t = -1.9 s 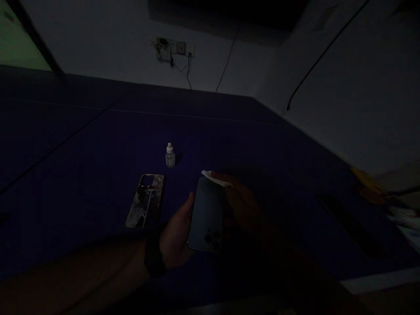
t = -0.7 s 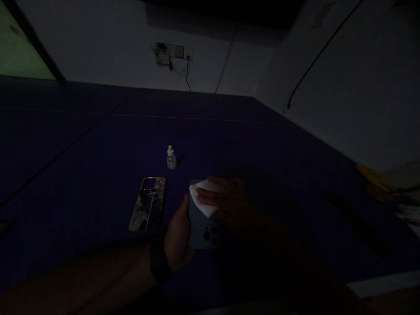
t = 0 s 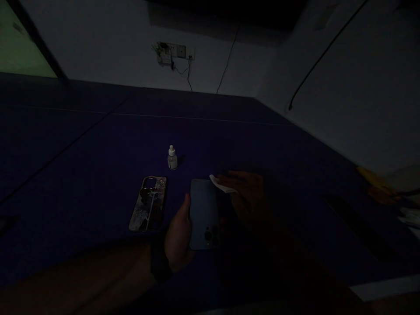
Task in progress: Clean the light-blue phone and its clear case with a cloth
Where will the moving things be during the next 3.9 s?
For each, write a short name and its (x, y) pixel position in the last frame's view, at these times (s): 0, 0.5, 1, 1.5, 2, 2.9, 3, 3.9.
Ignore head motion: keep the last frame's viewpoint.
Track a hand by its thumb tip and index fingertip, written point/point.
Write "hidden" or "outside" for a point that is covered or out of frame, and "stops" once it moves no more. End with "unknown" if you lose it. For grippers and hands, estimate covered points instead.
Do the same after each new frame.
white cleaning cloth: (221, 185) (208, 196) (207, 203) (216, 195) (213, 202) (205, 194) (210, 186) (205, 195)
left hand: (192, 194)/(216, 200) (187, 192)/(210, 192) (188, 191)/(211, 192) (189, 190)/(211, 190) (189, 190)/(212, 189) (194, 192)/(217, 192) (194, 193)/(217, 194) (192, 191)/(213, 190)
right hand: (227, 195)/(210, 183) (212, 214)/(192, 201) (218, 211)/(198, 205) (223, 211)/(202, 202) (224, 211)/(202, 202) (211, 203)/(192, 194) (214, 198)/(197, 186) (216, 205)/(197, 196)

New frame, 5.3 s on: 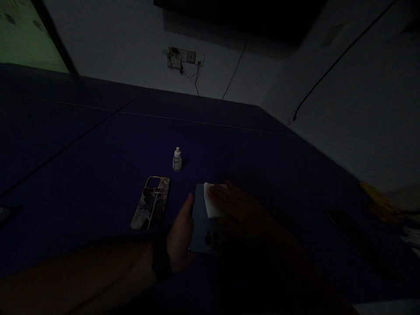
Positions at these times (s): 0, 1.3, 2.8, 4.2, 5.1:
light-blue smartphone: (205, 220) (204, 221) (206, 215) (200, 214) (201, 203)
white cleaning cloth: (214, 200) (207, 213) (202, 222) (212, 209) (207, 215)
left hand: (196, 194)/(218, 196) (194, 192)/(215, 192) (190, 195)/(209, 199) (189, 192)/(209, 188) (189, 187)/(209, 184)
right hand: (214, 223)/(204, 195) (207, 243)/(198, 208) (204, 267)/(190, 217) (211, 240)/(201, 203) (203, 243)/(194, 210)

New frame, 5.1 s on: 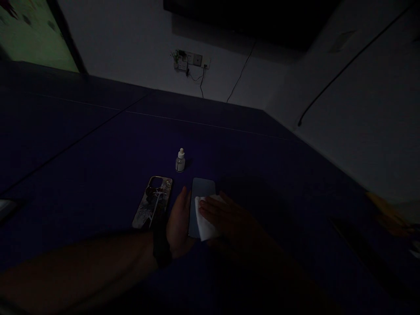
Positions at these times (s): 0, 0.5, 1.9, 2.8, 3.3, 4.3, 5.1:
white cleaning cloth: (208, 217) (209, 222) (207, 225) (201, 222) (209, 223) (211, 223) (205, 224)
left hand: (191, 188)/(211, 186) (194, 187)/(213, 188) (193, 189)/(215, 192) (192, 190)/(215, 195) (192, 188)/(212, 189) (194, 188)/(214, 191) (195, 189)/(215, 193)
right hand: (203, 246)/(195, 212) (209, 245)/(196, 218) (206, 253)/(194, 220) (199, 256)/(190, 217) (209, 247)/(198, 218) (211, 245)/(199, 219) (204, 253)/(194, 219)

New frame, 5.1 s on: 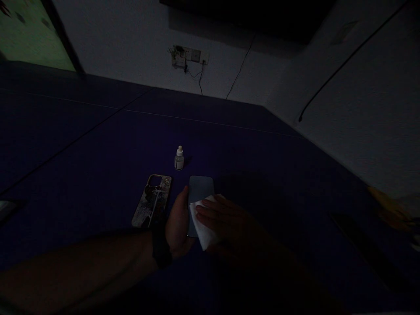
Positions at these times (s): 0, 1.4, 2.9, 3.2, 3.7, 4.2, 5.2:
white cleaning cloth: (205, 222) (206, 222) (202, 230) (200, 240) (201, 236) (204, 229) (210, 222)
right hand: (204, 251)/(194, 218) (205, 253)/(195, 218) (204, 245)/(191, 225) (203, 259)/(188, 238) (201, 266)/(186, 236) (205, 256)/(194, 225) (219, 227)/(203, 218)

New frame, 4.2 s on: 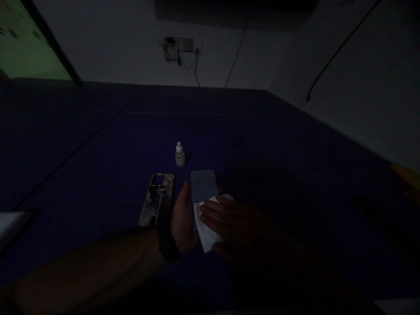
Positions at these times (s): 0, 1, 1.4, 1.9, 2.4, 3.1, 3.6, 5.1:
light-blue smartphone: (205, 194) (206, 199) (225, 200) (217, 195) (216, 202) (210, 206) (204, 208) (203, 211)
white cleaning cloth: (210, 224) (220, 219) hidden hidden (297, 219) (238, 188) (246, 183) (207, 162)
left hand: (191, 183)/(219, 186) (194, 182)/(217, 185) (202, 187)/(234, 195) (207, 181)/(232, 191) (209, 212)/(210, 198) (210, 219)/(212, 211) (203, 225)/(205, 210) (155, 224)/(163, 217)
right hand: (213, 250)/(200, 221) (225, 220)/(207, 213) (258, 212)/(236, 195) (239, 215)/(222, 204) (236, 179)/(231, 189) (223, 171)/(222, 182) (233, 167)/(229, 176) (208, 154)/(212, 152)

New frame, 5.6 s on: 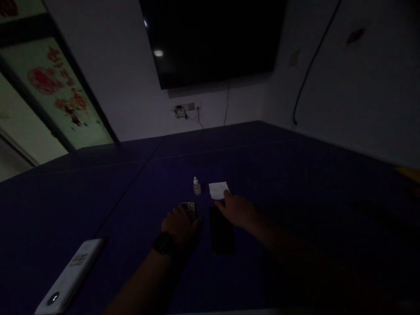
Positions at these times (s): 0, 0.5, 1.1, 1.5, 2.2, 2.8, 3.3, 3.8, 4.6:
light-blue smartphone: (222, 230) (219, 227) (236, 201) (237, 202) (210, 209) (209, 218) (216, 222) (221, 208) (213, 215)
patterned phone case: (187, 213) (180, 211) (180, 211) (195, 211) (204, 210) (209, 219) (217, 223) (221, 210) (211, 218)
left hand: (200, 219)/(182, 211) (179, 199)/(187, 197) (171, 196)/(184, 191) (183, 199)/(198, 195) (203, 208)/(203, 195) (201, 207)/(206, 198) (210, 210)/(210, 200) (210, 211)/(218, 207) (209, 222)/(215, 211)
right hand: (216, 203)/(224, 198) (209, 228)/(215, 207) (235, 188)/(223, 192) (241, 191)/(223, 193) (206, 218)/(207, 194) (212, 209)/(215, 195) (223, 198)/(214, 202) (237, 192)/(232, 189) (214, 218)/(211, 207)

